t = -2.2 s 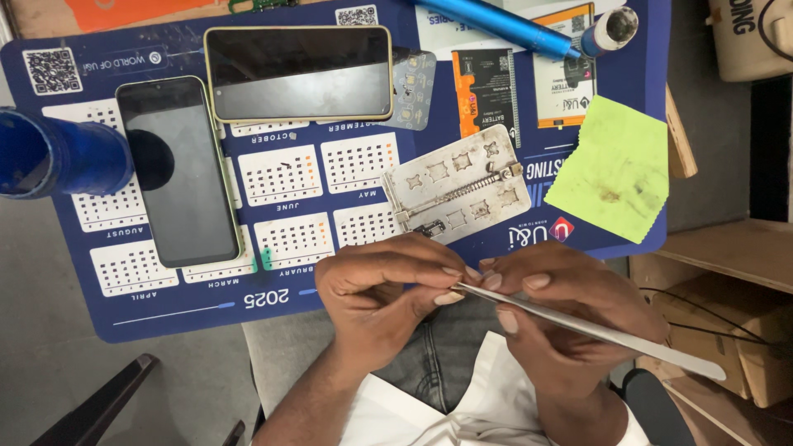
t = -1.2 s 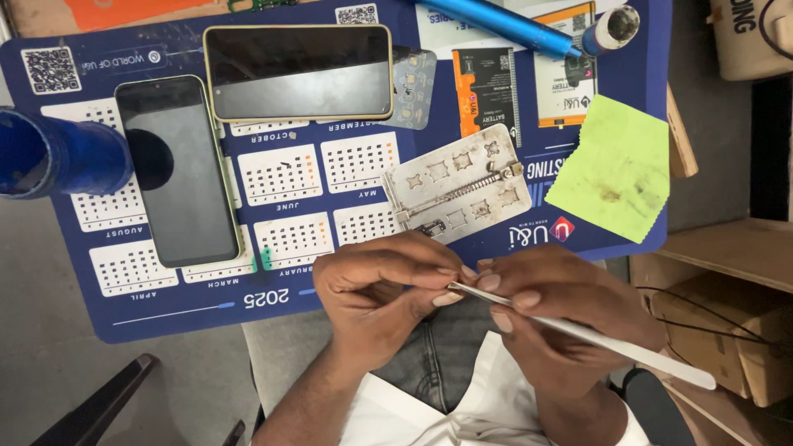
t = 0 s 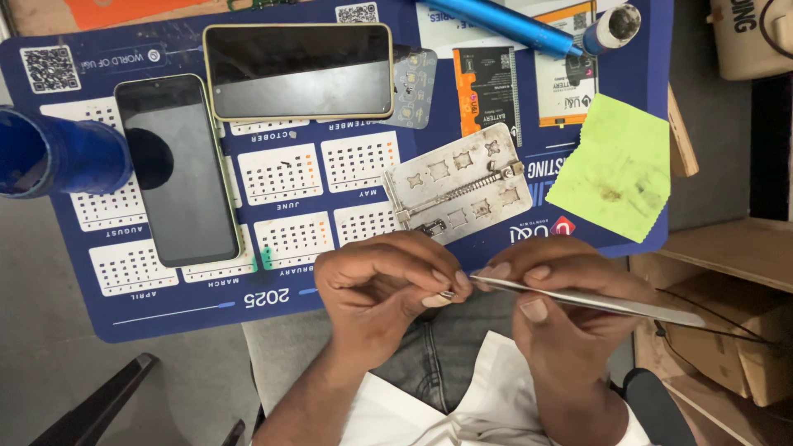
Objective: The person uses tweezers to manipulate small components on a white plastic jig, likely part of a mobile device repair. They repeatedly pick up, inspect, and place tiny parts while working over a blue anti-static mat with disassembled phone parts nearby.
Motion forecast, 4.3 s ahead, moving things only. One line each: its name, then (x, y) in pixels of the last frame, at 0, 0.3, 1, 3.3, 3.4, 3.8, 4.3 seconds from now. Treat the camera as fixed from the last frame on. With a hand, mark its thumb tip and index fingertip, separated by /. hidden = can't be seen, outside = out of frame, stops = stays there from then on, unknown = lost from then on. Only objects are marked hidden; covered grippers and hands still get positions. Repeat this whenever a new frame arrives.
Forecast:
long metal tweezers: (587, 301) (587, 326) (570, 366) (592, 290) (600, 282) (621, 149) (503, 249)
tiny metal component: (446, 295) (449, 310) (436, 325) hidden hidden hidden hidden
left hand: (438, 285)/(439, 282) (436, 299)/(441, 301) (433, 310)/(440, 318) unknown
right hand: (523, 296)/(530, 280) (505, 319)/(522, 301) (475, 349)/(506, 346) (533, 269)/(538, 258) (540, 252)/(544, 242) (577, 164)/(563, 159) (472, 249)/(464, 237)

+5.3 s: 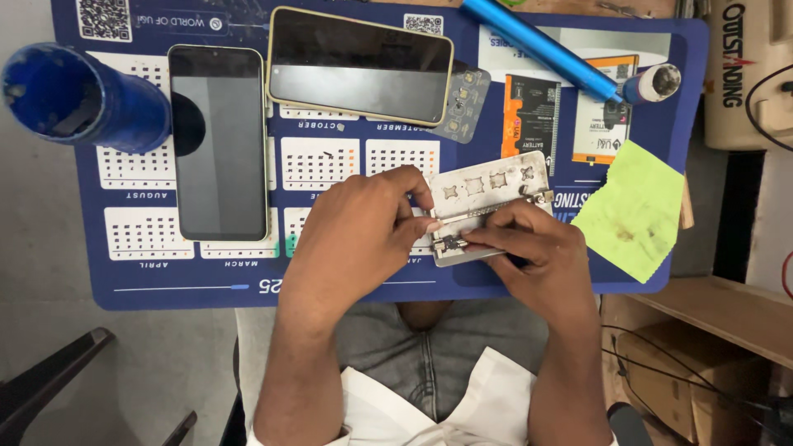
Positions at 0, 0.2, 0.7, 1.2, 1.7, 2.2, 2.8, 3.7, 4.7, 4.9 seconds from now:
long metal tweezers: (511, 255) (510, 255) (511, 249) (510, 247) (509, 254) (496, 248) (551, 218) (578, 234) (582, 221) (577, 225)
open blue plastic jar: (87, 100) (87, 100) (87, 100) (87, 100) (87, 100) (87, 100) (87, 100) (87, 100) (113, 104) (113, 99)
left hand: (432, 221)/(423, 209) (432, 222)/(421, 212) (430, 221)/(421, 212) (420, 206)/(424, 185) (431, 192)/(432, 163) (448, 205)/(454, 177) (499, 242)/(501, 222) (471, 203)/(487, 184) (160, 185)/(126, 162) (165, 159)/(127, 136)
right hand: (483, 256)/(468, 228) (482, 256)/(469, 227) (489, 254)/(477, 224) (487, 246)/(485, 228) (480, 260)/(474, 231) (478, 247)/(471, 232) (507, 220)/(504, 210) (575, 304)/(553, 165) (596, 233)/(582, 217) (590, 236)/(573, 218)

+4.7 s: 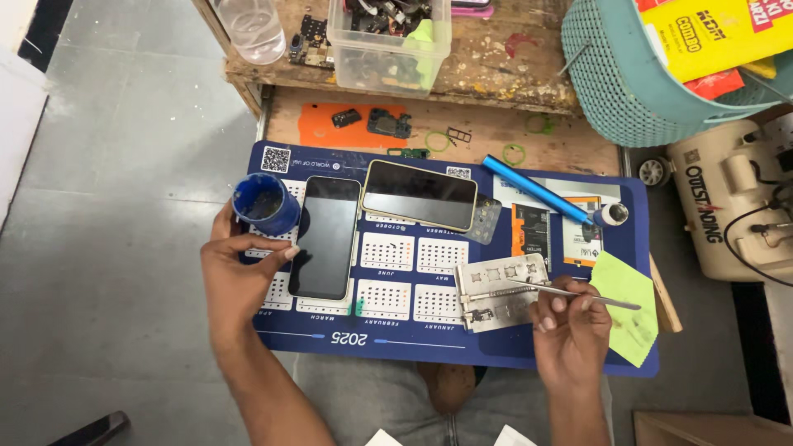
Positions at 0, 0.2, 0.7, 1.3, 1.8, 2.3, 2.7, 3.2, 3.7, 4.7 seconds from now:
long metal tweezers: (572, 294) (570, 297) (590, 326) (559, 320) (557, 316) (585, 318) (596, 308) (570, 348) (530, 357) (520, 351)
open blue plastic jar: (266, 206) (268, 203) (417, 237) (464, 258) (466, 257) (444, 244) (407, 235) (399, 234) stops
left hand: (294, 250)/(284, 233) (301, 235)/(289, 219) (411, 281)/(417, 266) (451, 296)/(454, 292) (449, 293)/(454, 292) (432, 290)/(441, 275) (397, 275)/(398, 263) (361, 281)/(363, 271) (451, 304)/(455, 301) (456, 305)/(457, 304)
right hand: (584, 302)/(572, 291) (580, 305)/(566, 292) (565, 313)/(571, 304) (539, 306)/(549, 299) (542, 302)/(551, 296) (572, 305)/(578, 301) (585, 298)/(588, 290) (569, 360)/(576, 329) (528, 354)/(536, 352) (519, 353)/(527, 351)

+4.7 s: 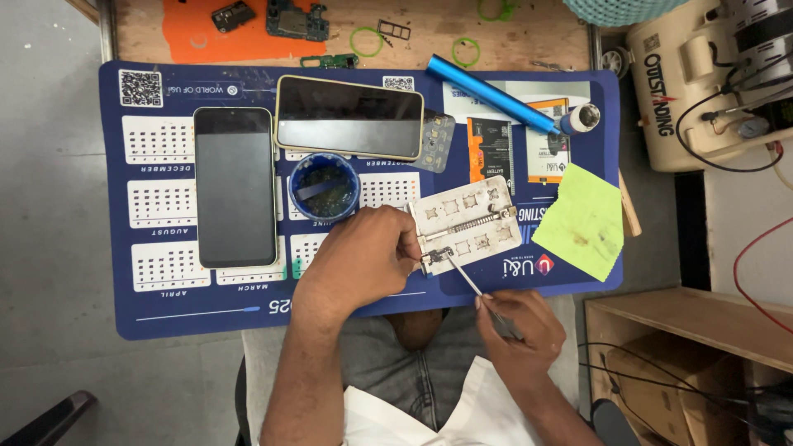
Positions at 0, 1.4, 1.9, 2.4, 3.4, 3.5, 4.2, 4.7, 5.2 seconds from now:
long metal tweezers: (482, 297) (480, 300) (544, 272) (417, 180) (414, 182) (415, 183) (420, 183) (436, 187) (532, 300)
right hand: (481, 299)/(489, 298) (481, 303)/(490, 301) (517, 267)/(525, 251) (413, 186)/(412, 166) (413, 189)/(408, 170) (410, 186)/(404, 168) (416, 188)/(411, 169) (428, 187)/(429, 171) (528, 297)/(535, 293)

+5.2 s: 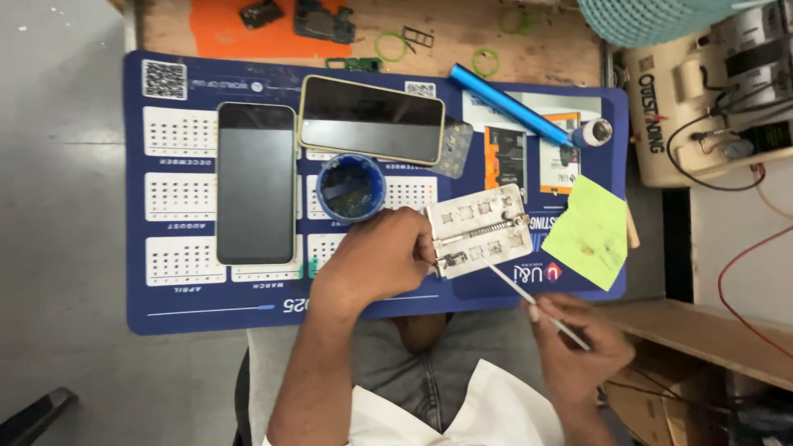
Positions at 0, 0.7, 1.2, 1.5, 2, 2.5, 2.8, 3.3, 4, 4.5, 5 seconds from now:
long metal tweezers: (538, 306) (490, 313) (494, 311) (492, 310) (492, 309) (501, 312) (499, 311) (499, 310) (514, 301) (519, 274) (502, 270)
right hand: (534, 303)/(541, 300) (493, 312)/(499, 313) (495, 310)/(500, 311) (495, 310)/(500, 311) (495, 310)/(501, 312) (501, 309)/(506, 310) (502, 312)/(504, 313) (502, 311)/(505, 313) (516, 310)/(520, 296) (511, 276)/(509, 263) (505, 274)/(507, 263)

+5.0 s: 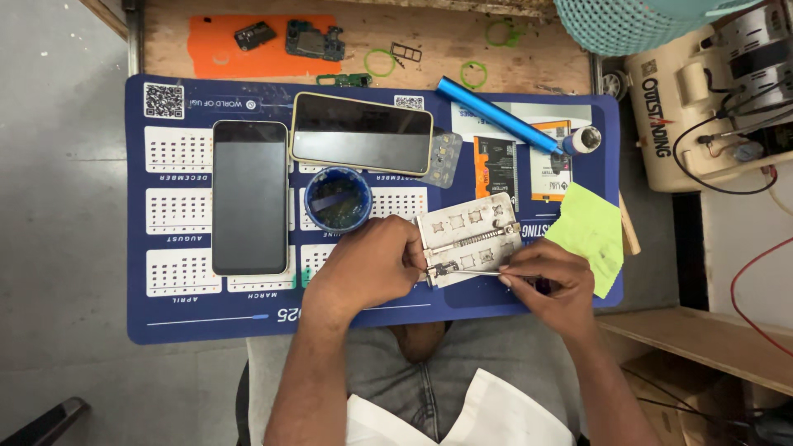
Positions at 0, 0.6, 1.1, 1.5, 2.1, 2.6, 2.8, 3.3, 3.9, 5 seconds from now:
long metal tweezers: (502, 274) (500, 274) (499, 275) (501, 276) (497, 277) (499, 280) (500, 280) (507, 261) (403, 185) (520, 265)
right hand: (505, 277)/(507, 266) (503, 280)/(505, 271) (502, 280)/(505, 271) (503, 281)/(506, 273) (501, 283)/(503, 273) (503, 285)/(504, 274) (502, 285)/(503, 274) (506, 263)/(512, 252) (405, 196)/(404, 185) (524, 267)/(527, 256)

